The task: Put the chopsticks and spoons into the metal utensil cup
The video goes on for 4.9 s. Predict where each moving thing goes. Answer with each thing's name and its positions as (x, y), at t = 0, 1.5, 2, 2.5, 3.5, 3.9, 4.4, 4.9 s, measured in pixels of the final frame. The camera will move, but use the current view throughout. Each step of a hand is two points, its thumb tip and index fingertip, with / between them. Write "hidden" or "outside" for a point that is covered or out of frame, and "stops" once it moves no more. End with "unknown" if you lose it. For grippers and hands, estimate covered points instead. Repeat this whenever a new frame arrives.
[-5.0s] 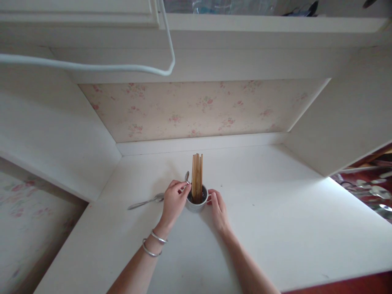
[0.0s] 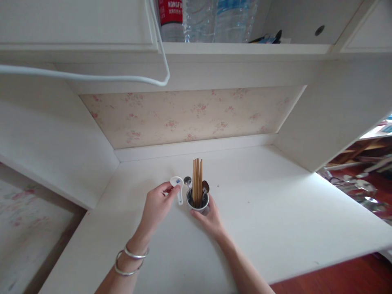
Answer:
white ceramic soup spoon: (178, 187) (236, 166) (239, 167) stops
left hand: (178, 187)/(179, 188) (180, 213)/(178, 217) (178, 213)/(178, 217) (178, 213)/(177, 217) (179, 211)/(171, 219) stops

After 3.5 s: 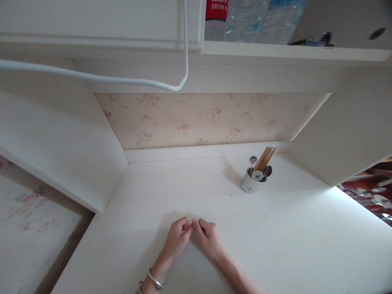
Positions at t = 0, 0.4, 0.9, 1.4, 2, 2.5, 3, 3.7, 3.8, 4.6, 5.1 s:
left hand: (194, 222)/(186, 231) (194, 222)/(187, 232) (194, 222)/(187, 233) (194, 222)/(187, 233) (194, 222)/(187, 233) (193, 223)/(187, 233) (193, 218)/(187, 229) (193, 214)/(187, 226) (193, 216)/(186, 227) (194, 219)/(187, 231) (196, 219)/(186, 229)
right hand: (195, 220)/(201, 234) (194, 221)/(200, 235) (194, 221)/(200, 236) (194, 221)/(199, 236) (194, 221)/(199, 236) (194, 222)/(199, 237) (193, 216)/(195, 230) (194, 214)/(194, 227) (194, 215)/(195, 229) (196, 220)/(197, 235) (238, 205)/(241, 205)

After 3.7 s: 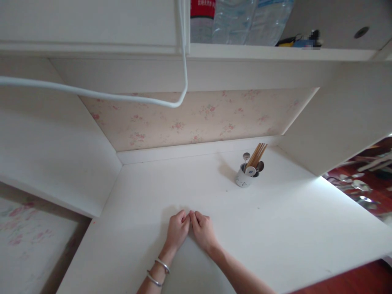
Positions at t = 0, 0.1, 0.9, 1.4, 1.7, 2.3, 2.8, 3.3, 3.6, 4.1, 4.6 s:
perforated metal utensil cup: (244, 176) (244, 176) (244, 176) (244, 176) (244, 176) (226, 200) (204, 255) (204, 246) (205, 244) (207, 240) (225, 253)
bunch of wooden chopsticks: (256, 156) (256, 156) (256, 156) (256, 156) (256, 156) (224, 171) (179, 218) (173, 213) (172, 213) (182, 222) (192, 232)
slim metal spoon with small round bowl: (246, 158) (246, 158) (246, 158) (246, 158) (246, 158) (217, 175) (175, 228) hidden hidden hidden hidden
metal spoon with large dark oval bowl: (260, 167) (260, 167) (260, 167) (260, 167) (260, 167) (233, 179) (190, 219) (177, 210) (176, 210) (177, 209) (185, 214)
white ceramic soup spoon: (251, 171) (251, 171) (251, 171) (251, 171) (251, 171) (228, 188) (190, 233) (182, 223) (181, 220) (180, 216) (177, 216)
left hand: (190, 213)/(184, 224) (190, 214)/(184, 226) (191, 218)/(185, 229) (193, 218)/(184, 228) (191, 215)/(183, 224) (182, 202)/(182, 194) (169, 201)/(172, 192) (171, 201)/(172, 198) (170, 200)/(172, 199) (176, 202)/(175, 199) (173, 201)/(166, 199)
right hand: (191, 212)/(192, 225) (191, 214)/(192, 227) (193, 219)/(194, 233) (233, 201)/(235, 200) (242, 181)/(264, 176) (221, 199)/(227, 186) (196, 260)/(194, 236) (190, 248)/(192, 236) (189, 238)/(191, 236) (191, 223)/(196, 237) (210, 236)/(211, 245)

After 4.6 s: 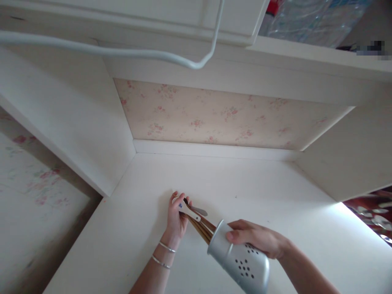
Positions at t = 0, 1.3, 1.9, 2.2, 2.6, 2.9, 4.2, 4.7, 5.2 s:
perforated metal utensil cup: (239, 258) (232, 252) (232, 251) (234, 253) (230, 253) (229, 253) (223, 236) (203, 167) (198, 160)
bunch of wooden chopsticks: (202, 229) hidden hidden (166, 180) (166, 179) (168, 183) hidden (160, 175) (157, 173)
metal spoon with large dark oval bowl: (197, 210) hidden hidden hidden hidden hidden hidden (169, 167) (169, 167)
white ceramic soup spoon: (187, 211) (175, 178) (180, 171) (180, 172) (180, 172) (185, 175) (182, 170) stops
left hand: (185, 196)/(178, 192) (186, 169)/(187, 166) (186, 161)/(183, 159) (176, 156)/(173, 152) (177, 159)/(175, 158) (187, 167)/(191, 168) unknown
right hand: (227, 236)/(225, 247) (237, 238)/(219, 246) (239, 239)/(220, 246) (239, 238)/(219, 245) (234, 238)/(219, 249) (233, 237)/(216, 243) (231, 226)/(221, 219) (199, 167)/(207, 160) (197, 167)/(207, 158)

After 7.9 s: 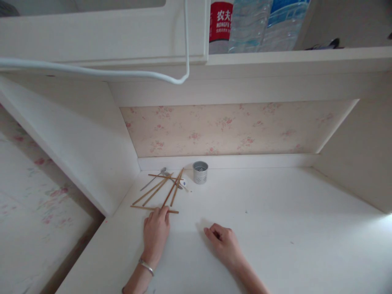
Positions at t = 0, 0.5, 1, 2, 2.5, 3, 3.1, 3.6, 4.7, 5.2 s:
bunch of wooden chopsticks: (161, 191) (163, 187) (164, 189) (164, 189) (164, 189) (164, 189) (164, 189) (164, 189) (171, 188) (169, 192)
left hand: (166, 213)/(168, 208) (171, 199)/(174, 193) (177, 208)/(181, 202) (203, 235)/(196, 243) (203, 236)/(195, 244) (204, 236)/(196, 245) (204, 236)/(196, 245) (204, 236)/(195, 245) (179, 174)/(176, 171) (185, 178)/(178, 173)

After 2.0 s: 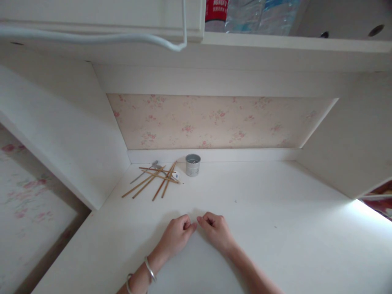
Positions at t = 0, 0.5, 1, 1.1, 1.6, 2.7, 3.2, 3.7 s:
bunch of wooden chopsticks: (154, 179) (154, 179) (154, 179) (154, 179) (154, 179) (163, 180) (160, 185) (151, 213)
slim metal spoon with small round bowl: (145, 171) (145, 171) (145, 171) (145, 171) (145, 171) hidden (143, 175) (132, 200)
metal spoon with large dark oval bowl: (165, 174) (165, 174) (165, 174) (165, 174) (165, 174) hidden hidden (169, 214)
white ceramic soup spoon: (176, 176) (176, 176) (176, 176) (176, 176) (176, 176) (176, 176) (179, 178) (176, 211)
left hand: (195, 223)/(187, 231) (195, 224)/(187, 232) (195, 224)/(187, 232) (195, 224)/(187, 232) (196, 224)/(187, 233) (171, 166)/(168, 164) (178, 170)/(170, 165) (173, 196)/(169, 189)

